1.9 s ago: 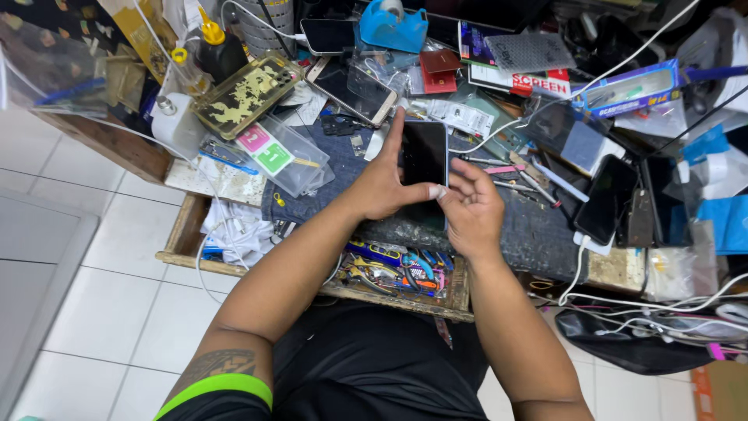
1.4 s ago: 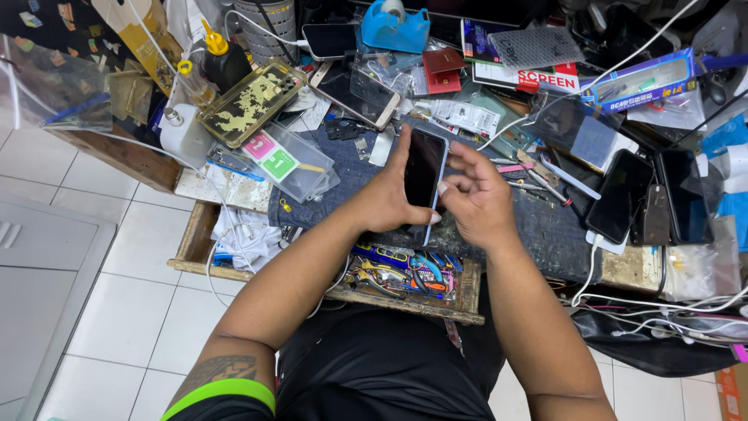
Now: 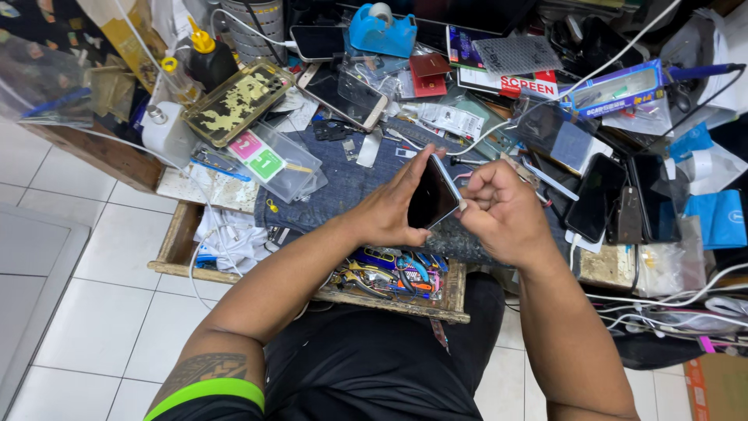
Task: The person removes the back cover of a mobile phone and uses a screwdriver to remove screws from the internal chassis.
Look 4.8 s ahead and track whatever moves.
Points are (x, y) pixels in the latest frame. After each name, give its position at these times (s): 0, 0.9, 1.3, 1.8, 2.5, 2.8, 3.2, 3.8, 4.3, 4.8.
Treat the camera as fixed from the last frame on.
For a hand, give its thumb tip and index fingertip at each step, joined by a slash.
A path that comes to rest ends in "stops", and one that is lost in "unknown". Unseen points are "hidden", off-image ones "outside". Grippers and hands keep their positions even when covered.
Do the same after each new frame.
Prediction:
smartphone body with black screen: (432, 194) (417, 178) (421, 186) (424, 180) (432, 179) (436, 167) (437, 171) (454, 170) (477, 165) (434, 157)
light blue phone back cover: (446, 191) (421, 178) (426, 186) (428, 180) (439, 179) (444, 170) (444, 174) (470, 174) (492, 167) (440, 156)
left hand: (423, 238)/(429, 143) (423, 192)/(421, 160) (432, 213)/(427, 179) (434, 218)/(410, 157) (429, 225)/(420, 151) (431, 224)/(426, 146) (432, 223)/(425, 146) (433, 211)/(423, 137) (345, 138)/(346, 117) (423, 208)/(419, 156)
right hand: (460, 207)/(472, 190) (429, 244)/(440, 207) (430, 245)/(440, 206) (439, 239)/(443, 198) (443, 231)/(452, 183) (428, 205)/(434, 157) (430, 203)/(433, 159) (463, 191)/(458, 159) (488, 183)/(473, 153) (426, 183)/(436, 147)

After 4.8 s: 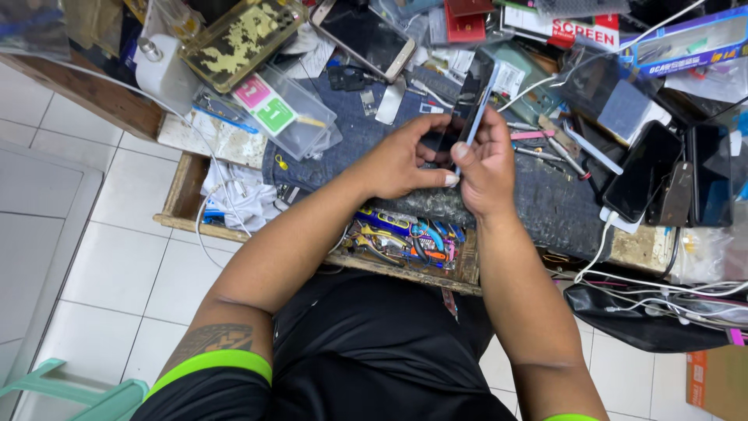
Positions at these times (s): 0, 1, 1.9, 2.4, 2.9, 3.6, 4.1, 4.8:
smartphone body with black screen: (471, 117) (462, 122) (467, 125) (474, 145) (476, 151) (478, 160) (481, 164) (451, 121)
light blue phone back cover: (478, 117) (468, 137) (474, 132) (493, 155) (499, 157) (509, 157) (520, 151) (459, 125)
left hand: (450, 177)/(451, 115) (448, 169)/(445, 117) (442, 181)/(444, 108) (447, 204)/(464, 119) (457, 208)/(465, 129) (452, 213)/(468, 133) (454, 219)/(471, 138) (429, 164)/(444, 109)
right hand: (458, 149)/(474, 105) (474, 146)/(468, 114) (467, 155)/(484, 100) (507, 157)/(503, 97) (510, 163)/(497, 106) (509, 184)/(497, 116) (517, 186)/(509, 110) (458, 133)/(482, 82)

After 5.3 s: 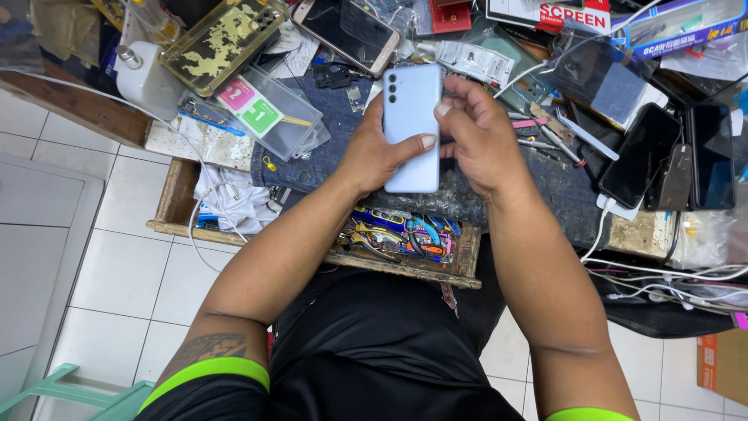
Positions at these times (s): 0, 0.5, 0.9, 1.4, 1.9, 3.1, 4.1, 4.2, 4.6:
smartphone body with black screen: (427, 123) (416, 136) (420, 134) (420, 140) (409, 150) (503, 203) (419, 150) stops
light blue phone back cover: (411, 127) (399, 140) (376, 142) (374, 149) (370, 154) (458, 188) (371, 157) stops
pink tweezers: (528, 123) (528, 123) (528, 123) (528, 123) (528, 123) hidden (428, 131) (426, 132) (424, 137)
left hand: (428, 143)/(403, 88) (413, 135)/(420, 119) (361, 132)/(410, 116) (361, 134)/(407, 133) (368, 143)/(400, 138) (452, 181)/(476, 191) (358, 145)/(398, 143) (361, 145)/(401, 144) (363, 151)/(403, 146)
right hand: (445, 107)/(442, 82) (432, 126)/(418, 97) (440, 145)/(442, 101) (444, 151)/(442, 110) (433, 146)/(433, 122) (593, 203)/(599, 195) (438, 141)/(436, 129) (438, 144)/(435, 131) (437, 154)/(430, 135)

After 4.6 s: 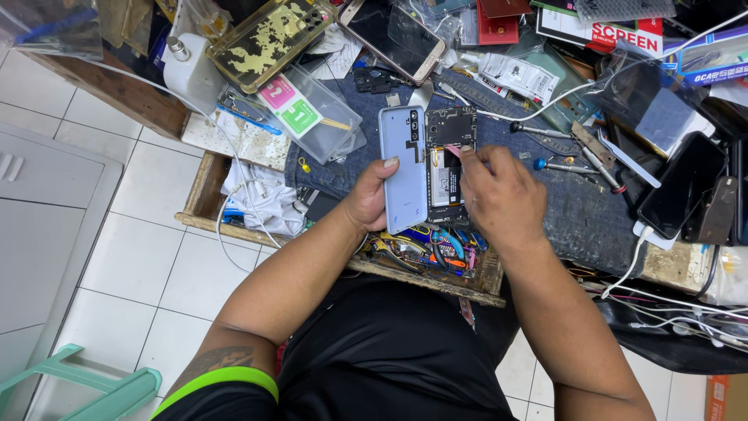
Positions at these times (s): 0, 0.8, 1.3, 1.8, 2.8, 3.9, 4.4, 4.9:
smartphone body with black screen: (450, 164) (451, 164) (451, 161) (448, 170) (528, 186) (531, 198) stops
light blue phone back cover: (403, 168) (401, 167) (400, 165) (399, 171) (461, 217) (504, 85) stops
pink tweezers: (456, 151) (524, 149) (547, 162) stops
left hand: (393, 160)/(432, 158) (389, 158)/(426, 154) (381, 155)/(422, 147) (383, 148)/(423, 135) (452, 187)/(485, 185) (486, 71)/(523, 58) (465, 112)/(463, 108) (471, 119)/(463, 117)
right hand: (469, 171)/(464, 151) (518, 154)/(527, 140) (490, 181)/(482, 167) (485, 170)/(486, 169) (513, 225)/(549, 170) (524, 240)/(540, 181) (522, 242)/(538, 188) (521, 240)/(537, 187)

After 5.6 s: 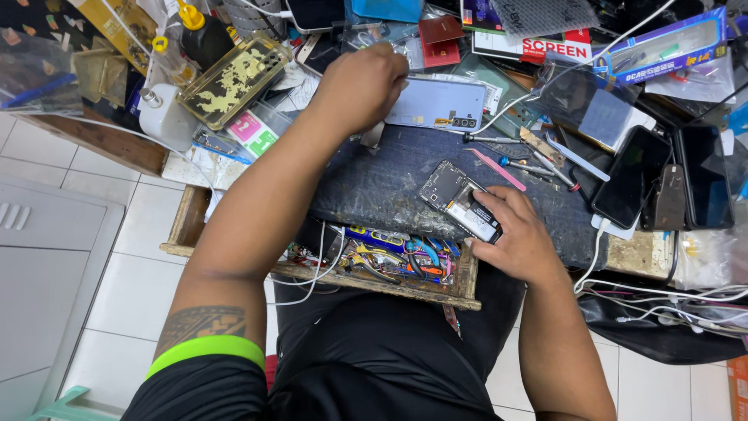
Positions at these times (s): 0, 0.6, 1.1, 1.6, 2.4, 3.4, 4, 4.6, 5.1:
smartphone body with black screen: (463, 203) (417, 189) stops
bubble wrap pouch with spare part: (545, 15) hidden hidden hidden hidden hidden hidden (550, 26) (527, 128)
silvery anti-static bag: (582, 97) (582, 97) (582, 97) (582, 97) (582, 97) (582, 97) (582, 97) (582, 97) (621, 132)
left hand: (402, 82)/(395, 79) (342, 191)/(342, 179) (367, 214)/(372, 157) (374, 213)/(386, 158) (374, 212)/(388, 166) (345, 208)/(346, 188) (303, 175)/(302, 165) (291, 209)/(288, 198) (329, 203)/(324, 193)
right hand: (473, 244)/(480, 194) (448, 224)/(449, 173) (532, 196)/(532, 190) (548, 199)/(549, 193) (557, 200)/(559, 194) (559, 202)/(560, 201) (539, 192)/(541, 186) (526, 52)/(517, 16) (569, 144)/(584, 115)

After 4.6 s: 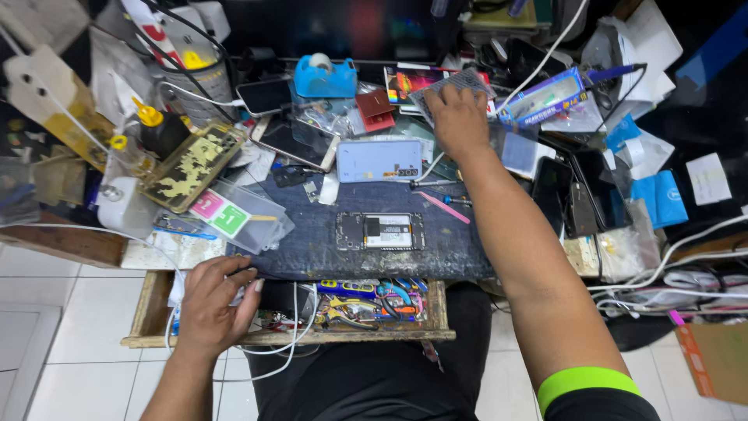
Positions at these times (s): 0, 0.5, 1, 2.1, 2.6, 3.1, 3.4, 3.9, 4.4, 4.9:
bubble wrap pouch with spare part: (453, 96) (454, 178) (355, 250) (357, 222) (336, 228) (385, 189) (435, 109) (418, 120) hidden hidden
silvery anti-static bag: (505, 143) (524, 173) (480, 201) stops
left hand: (258, 284)/(254, 273) (295, 270)/(290, 263) (314, 251)/(308, 226) (325, 227)/(320, 211) (304, 230)/(302, 218) (357, 198)/(344, 161) (329, 246)/(323, 229) (343, 271)/(334, 234) (348, 267)/(337, 216) (350, 272)/(341, 218)
right hand: (440, 117)/(427, 92) (488, 188)/(494, 165) (403, 269)/(389, 251) (422, 230)/(420, 221) (440, 226)/(437, 219) (424, 206)/(425, 181) (455, 107)/(453, 92) (458, 118)/(466, 113) (437, 245)/(439, 231) (426, 250)/(427, 237)

